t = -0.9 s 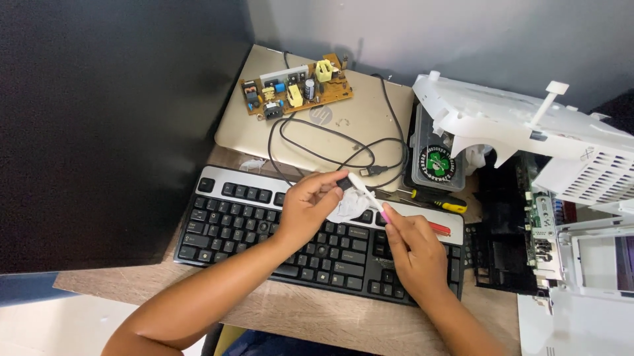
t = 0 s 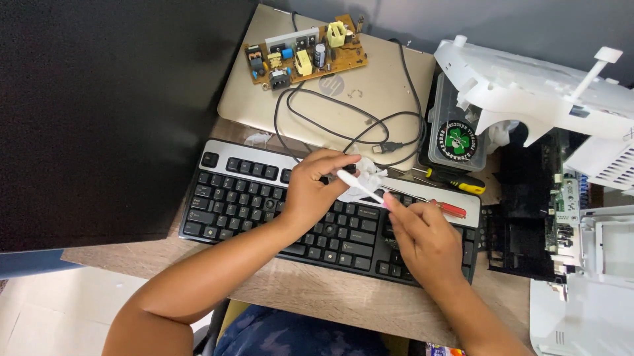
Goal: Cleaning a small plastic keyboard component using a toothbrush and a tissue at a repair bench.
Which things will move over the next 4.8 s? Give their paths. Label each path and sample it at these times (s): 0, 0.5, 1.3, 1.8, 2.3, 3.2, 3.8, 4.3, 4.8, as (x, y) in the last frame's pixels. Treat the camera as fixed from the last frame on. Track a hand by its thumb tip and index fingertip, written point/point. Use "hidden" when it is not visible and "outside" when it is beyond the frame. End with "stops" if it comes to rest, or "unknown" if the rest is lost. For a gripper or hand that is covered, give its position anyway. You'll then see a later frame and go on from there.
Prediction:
pink and white toothbrush: (380, 199) (420, 176) (422, 172) (377, 129) (384, 129) stops
small black keycap: (348, 169) (349, 160) (304, 159) (312, 168) (310, 164) hidden hidden (313, 176) hidden
crumpled white tissue: (364, 181) (364, 181) (364, 181) (364, 181) (338, 181) (327, 190) (330, 189) (342, 177) (325, 190)
left hand: (352, 174)/(357, 153) (356, 169)/(355, 145) (297, 167)/(309, 141) (310, 180)/(316, 158) (309, 175)/(310, 150) (319, 188)/(322, 181) (322, 193)/(323, 171) (314, 183)/(317, 161) (315, 185)/(317, 162)
right hand: (393, 215)/(387, 198) (429, 197)/(426, 177) (436, 181)/(430, 165) (383, 140)/(375, 126) (345, 188)/(342, 164) (323, 194)/(327, 190) (328, 179)/(328, 189) (345, 167)/(353, 171) (323, 186)/(318, 171)

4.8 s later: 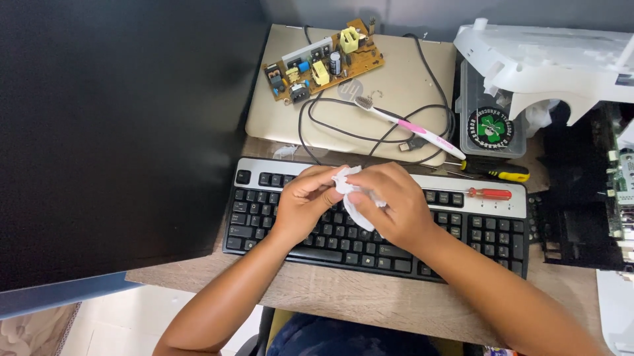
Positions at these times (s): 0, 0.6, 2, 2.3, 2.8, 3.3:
crumpled white tissue: (355, 195) (354, 209) (363, 200) (354, 206) (353, 207) (351, 215)
left hand: (345, 190)/(344, 167) (344, 199)/(346, 183) (341, 187)/(348, 170) (340, 189)/(343, 169) (337, 185)/(339, 166) (333, 187)/(333, 169)
right hand: (353, 191)/(346, 176) (351, 194)/(344, 193) (361, 173)/(364, 168) (349, 188)/(345, 177) (356, 184)/(356, 172) (348, 193)/(342, 187)

